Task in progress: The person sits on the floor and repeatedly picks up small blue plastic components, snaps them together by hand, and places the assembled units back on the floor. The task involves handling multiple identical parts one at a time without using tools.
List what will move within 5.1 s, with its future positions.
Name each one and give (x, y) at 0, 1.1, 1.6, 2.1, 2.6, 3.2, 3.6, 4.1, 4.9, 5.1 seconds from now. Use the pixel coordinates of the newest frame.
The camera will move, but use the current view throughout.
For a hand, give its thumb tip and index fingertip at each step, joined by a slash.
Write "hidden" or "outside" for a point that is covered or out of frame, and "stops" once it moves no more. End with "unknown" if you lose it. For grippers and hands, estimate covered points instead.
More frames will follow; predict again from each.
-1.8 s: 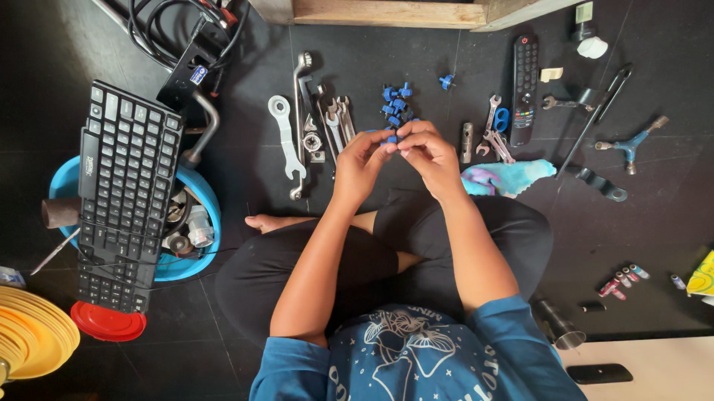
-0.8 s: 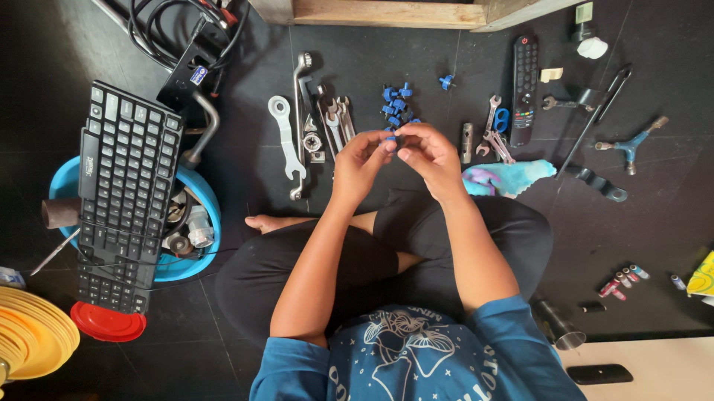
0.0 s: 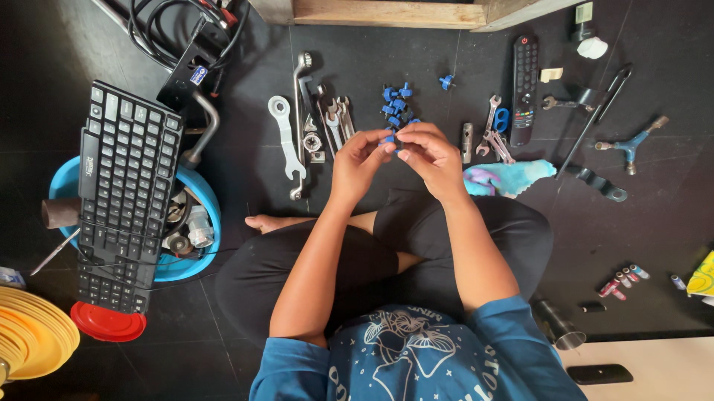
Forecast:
small blue plastic component: (389, 139) (391, 141) (397, 146) (388, 137) (400, 147) (394, 141) (389, 141) (393, 152) (395, 139) (405, 132)
left hand: (390, 146)/(389, 133) (389, 147)/(391, 136) (399, 155)/(398, 140) (389, 147)/(388, 129) (400, 157)/(402, 139) (395, 151)/(394, 134) (388, 147)/(390, 135) (394, 161)/(400, 140) (390, 147)/(389, 130) (382, 142)/(386, 126)
right hand: (402, 155)/(400, 140) (403, 154)/(400, 137) (407, 145)/(404, 132) (399, 155)/(400, 135) (415, 138)/(411, 127) (405, 144)/(405, 130) (394, 161)/(397, 134) (400, 157)/(406, 146) (399, 149)/(395, 134) (416, 126)/(412, 118)

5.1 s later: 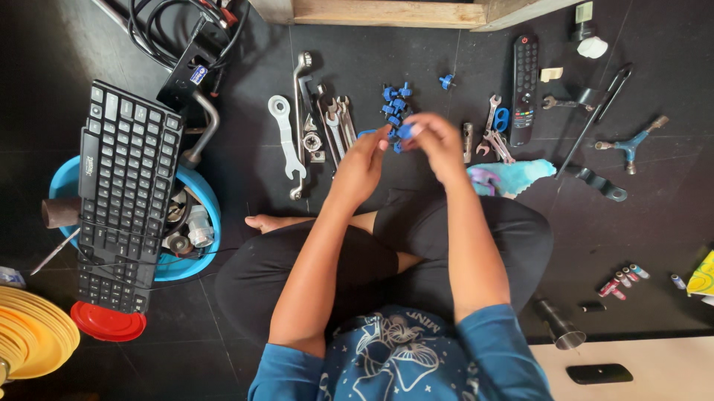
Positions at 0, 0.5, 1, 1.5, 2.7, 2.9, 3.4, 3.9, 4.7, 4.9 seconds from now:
small blue plastic component: (405, 131) (465, 107) stops
small blue plastic component: (414, 122) (416, 124) (410, 133) hidden (383, 142) (389, 135) (391, 136) (388, 138) (395, 140) (392, 135)
left hand: (382, 142)/(386, 125) (385, 140)/(386, 123) (414, 170)/(412, 140) (396, 151)/(396, 133) (377, 135)/(380, 127) (386, 142)/(385, 125) (390, 144)/(389, 127) (385, 141)/(384, 125) (391, 147)/(394, 132) (386, 142)/(388, 126)
right hand: (416, 125)/(412, 118) (416, 124)/(424, 108) (412, 143)/(411, 126) (405, 141)/(400, 131) (386, 152)/(386, 145) (393, 148)/(395, 145) (400, 140)/(396, 130) (395, 148)/(392, 134) (403, 138)/(401, 137) (403, 140)/(399, 125)

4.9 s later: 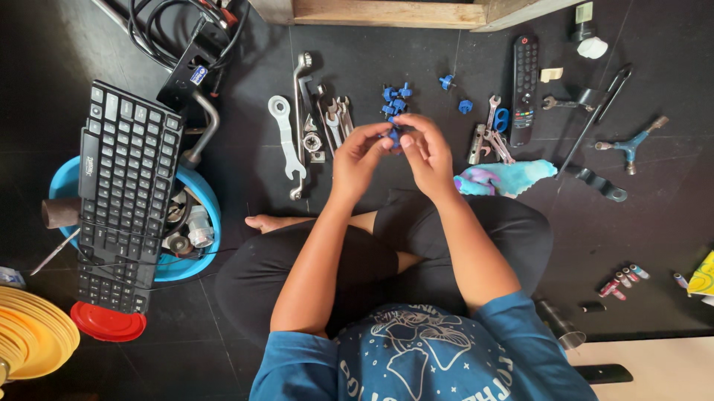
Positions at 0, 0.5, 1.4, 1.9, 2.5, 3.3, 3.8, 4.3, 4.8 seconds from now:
right hand: (404, 140)/(400, 125) (395, 148)/(395, 132) (393, 149)/(398, 135) (395, 147)/(397, 130) (393, 148)/(394, 130) stops

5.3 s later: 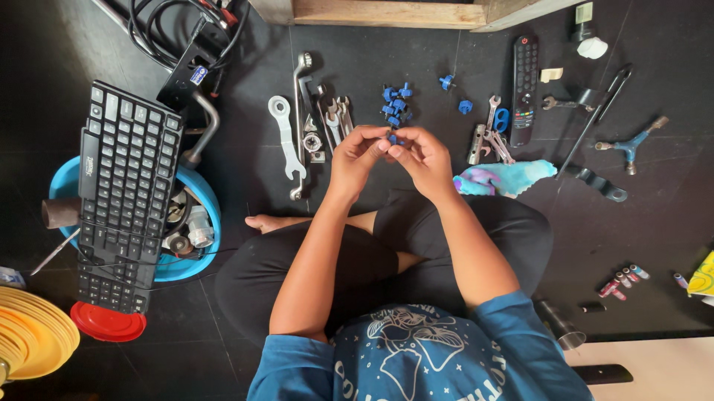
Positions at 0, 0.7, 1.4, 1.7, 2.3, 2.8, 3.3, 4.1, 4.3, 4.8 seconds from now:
small blue plastic component: (392, 139) (393, 142) (387, 142) (386, 143) (389, 142) (396, 145) (389, 140) (390, 144) (400, 170) (427, 246)
left hand: (385, 144)/(387, 131) (384, 139)/(386, 133) (380, 137)/(381, 130) (379, 136)/(381, 130) (380, 136)/(381, 130) (387, 142)/(388, 135) (382, 138)/(384, 131) (384, 139)/(385, 133) (394, 162)/(396, 156) (419, 254)/(422, 234)
right hand: (396, 149)/(395, 136) (394, 147)/(392, 133) (389, 152)/(389, 134) (391, 153)/(391, 137) (390, 151)/(389, 132) (401, 141)/(397, 135) (393, 147)/(395, 135) (395, 155)/(395, 138) (405, 178)/(407, 160) (424, 261)/(432, 245)

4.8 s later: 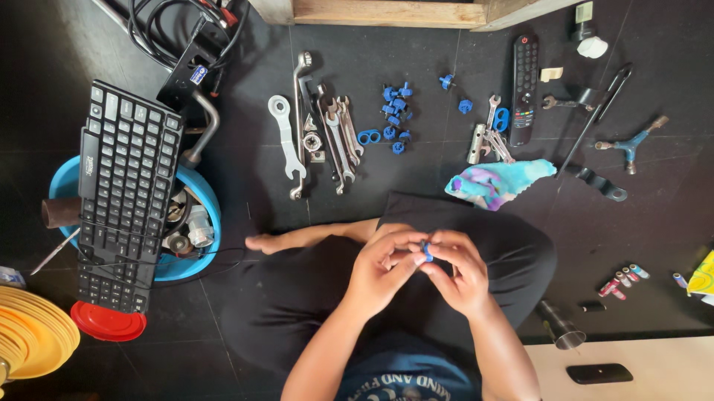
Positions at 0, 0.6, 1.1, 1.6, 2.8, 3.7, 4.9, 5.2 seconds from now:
small blue plastic component: (426, 251) (407, 193) (398, 158) (403, 169) (449, 112) (450, 104) stops
left hand: (418, 259)/(422, 238) (396, 195)/(399, 181) (389, 164)/(392, 148) (396, 175)/(398, 164) (324, 165)/(327, 142) (338, 157)/(339, 136) (349, 154)/(353, 135) (349, 155)/(354, 135)
right hand: (423, 265)/(431, 249) (406, 203)/(411, 183) (396, 170)/(399, 152) (398, 180)/(403, 163) (440, 110)/(452, 93) (461, 95)/(468, 75) (475, 66)/(477, 55) (447, 93)/(460, 77)

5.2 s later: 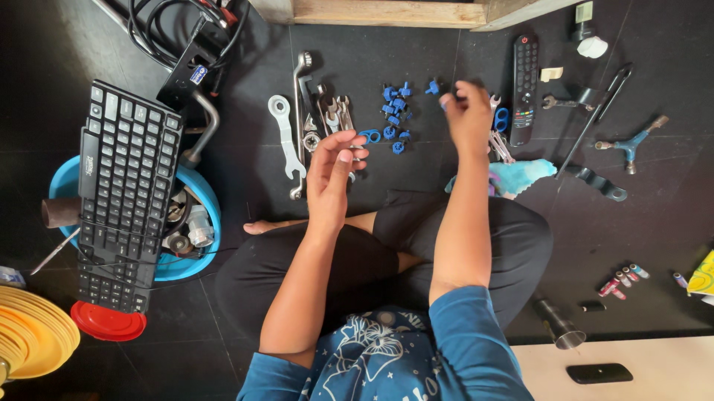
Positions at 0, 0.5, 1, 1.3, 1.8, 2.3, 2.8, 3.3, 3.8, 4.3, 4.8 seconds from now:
small blue plastic component: (449, 105) (452, 105) hidden hidden hidden (469, 106) stops
small blue plastic component: (433, 87) (433, 87) (436, 87) (431, 93) (450, 91) stops
bunch of blue plastic components: (396, 102) (396, 102) (396, 102) (396, 102) (396, 102) (384, 101) (384, 101) (382, 124) (381, 177) (381, 183) (386, 175)
left hand: (347, 152)/(352, 133) (354, 152)/(358, 134) (359, 153)/(363, 135) (381, 157)/(382, 139) (384, 162)/(386, 144) (385, 161)/(386, 142) (386, 159)/(387, 140) (352, 136)/(353, 120) (370, 148)/(403, 153) (379, 156)/(393, 156) (372, 152)/(381, 145)
right hand: (444, 94)/(457, 78) (458, 103)/(451, 88) (429, 88)/(448, 67) (423, 91)/(432, 75) (440, 84)/(456, 73) (370, 125)/(370, 93) (368, 121)/(369, 88) (368, 145)/(372, 113) (376, 200)/(372, 187) (384, 187)/(383, 179) (385, 182)/(392, 165)

